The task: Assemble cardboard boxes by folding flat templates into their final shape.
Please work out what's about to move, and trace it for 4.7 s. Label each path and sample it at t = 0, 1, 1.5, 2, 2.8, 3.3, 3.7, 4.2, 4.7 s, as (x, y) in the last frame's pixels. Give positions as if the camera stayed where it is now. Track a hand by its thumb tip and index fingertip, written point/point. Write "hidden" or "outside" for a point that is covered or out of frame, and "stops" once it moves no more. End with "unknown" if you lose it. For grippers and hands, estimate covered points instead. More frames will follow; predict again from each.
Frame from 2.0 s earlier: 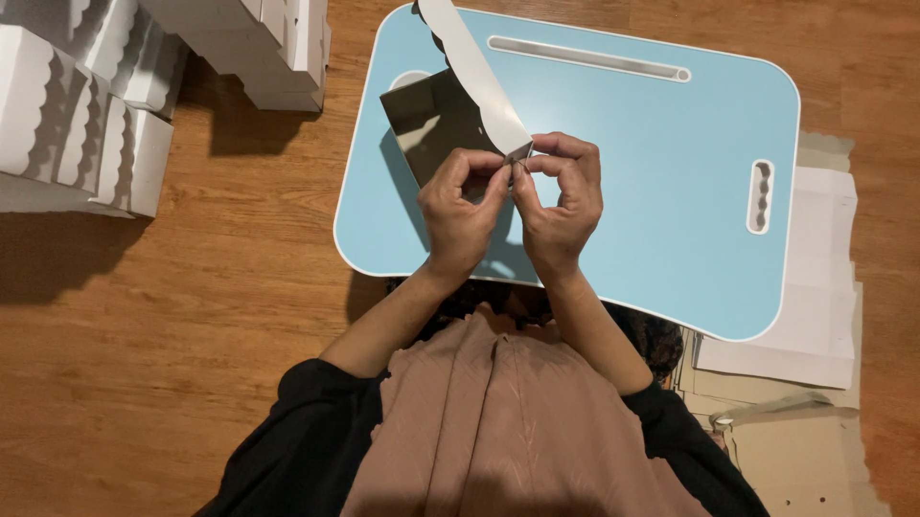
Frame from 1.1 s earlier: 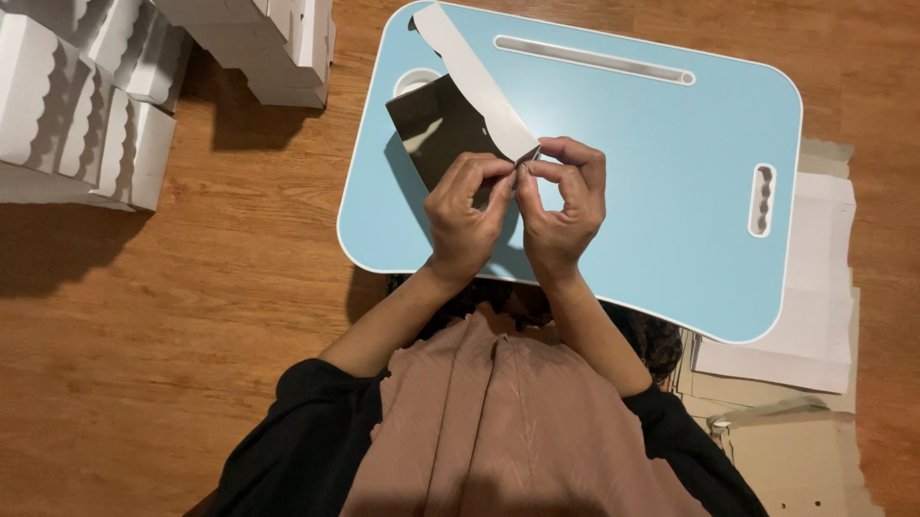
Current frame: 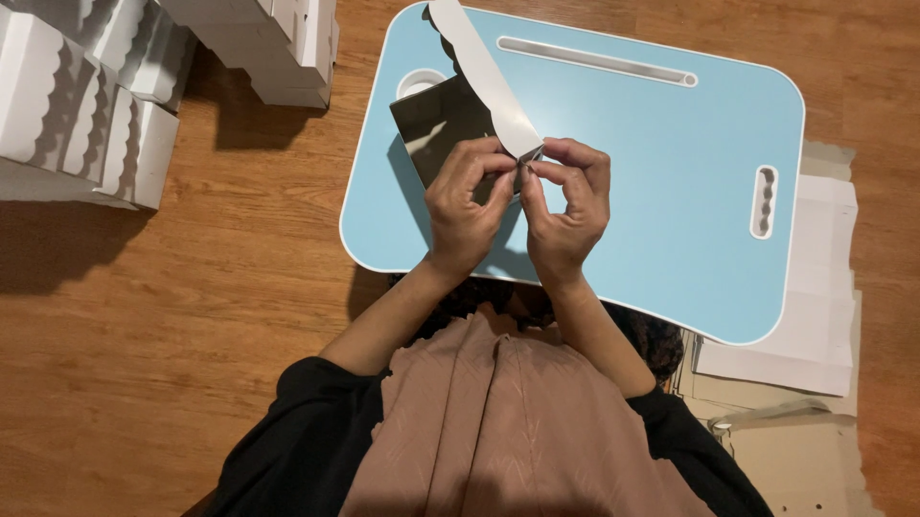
right hand: (525, 162)/(529, 166) (520, 169)/(528, 164) (532, 164)/(539, 167) (533, 167)/(539, 169) (527, 164)/(530, 168) (528, 166)/(528, 165) (533, 166)/(532, 163) (538, 164)/(539, 157) (547, 165)/(553, 154)

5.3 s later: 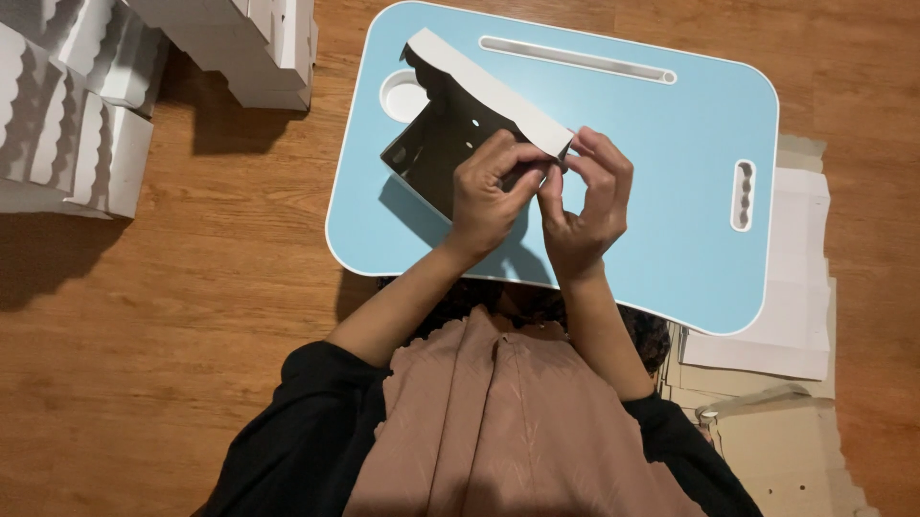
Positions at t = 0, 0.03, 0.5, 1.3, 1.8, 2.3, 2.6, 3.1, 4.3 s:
white cardboard box with scalloped lid: (469, 132) (469, 132) (485, 155) (491, 172) (491, 169) (488, 169) (484, 172) (481, 170) (514, 174)
left hand: (547, 164)/(553, 152) (550, 163)/(555, 152) (583, 154)/(585, 147) (585, 159)/(583, 161) (580, 157)/(576, 150) (579, 164)/(574, 151) (570, 165)/(567, 157) (565, 169)/(553, 172) (467, 177)/(421, 126)
right hand: (554, 158)/(568, 153) (556, 158)/(568, 156) (595, 148)/(603, 139) (605, 153)/(609, 149) (598, 150)/(605, 146) (597, 149)/(596, 152) (591, 154)/(597, 148) (589, 151)/(587, 150) (626, 119)/(615, 106)

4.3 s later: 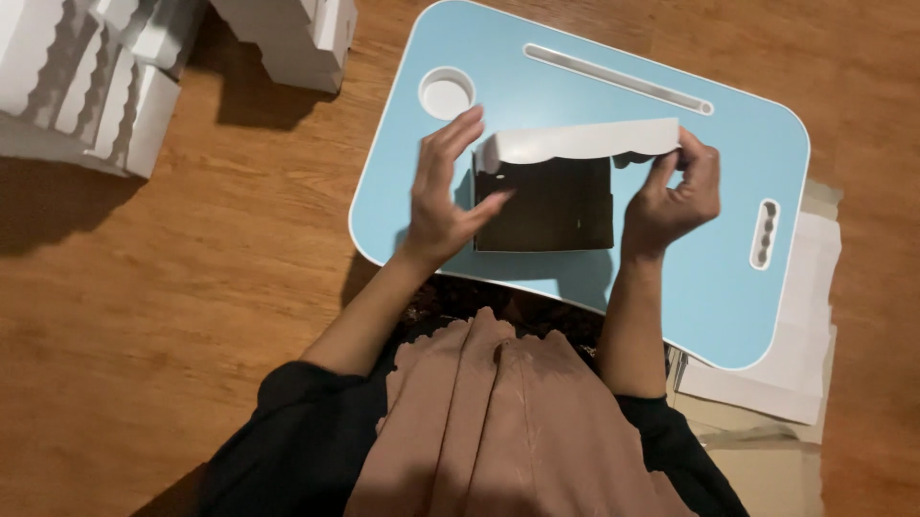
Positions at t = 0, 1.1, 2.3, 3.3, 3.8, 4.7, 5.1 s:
white cardboard box with scalloped lid: (558, 184) (599, 193) (592, 185) (586, 191) (605, 193) stops
left hand: (516, 181)/(482, 125) (572, 174)/(579, 168) (585, 165)/(588, 159) (584, 171)/(586, 149) (586, 167)/(572, 160) (535, 131)/(540, 132) (530, 123)/(538, 114)
right hand: (681, 144)/(672, 130) (642, 165)/(635, 181) (602, 165)/(608, 160) (604, 177)/(600, 171) (579, 173)/(587, 170) (724, 156)/(724, 147) (724, 166)/(724, 164)

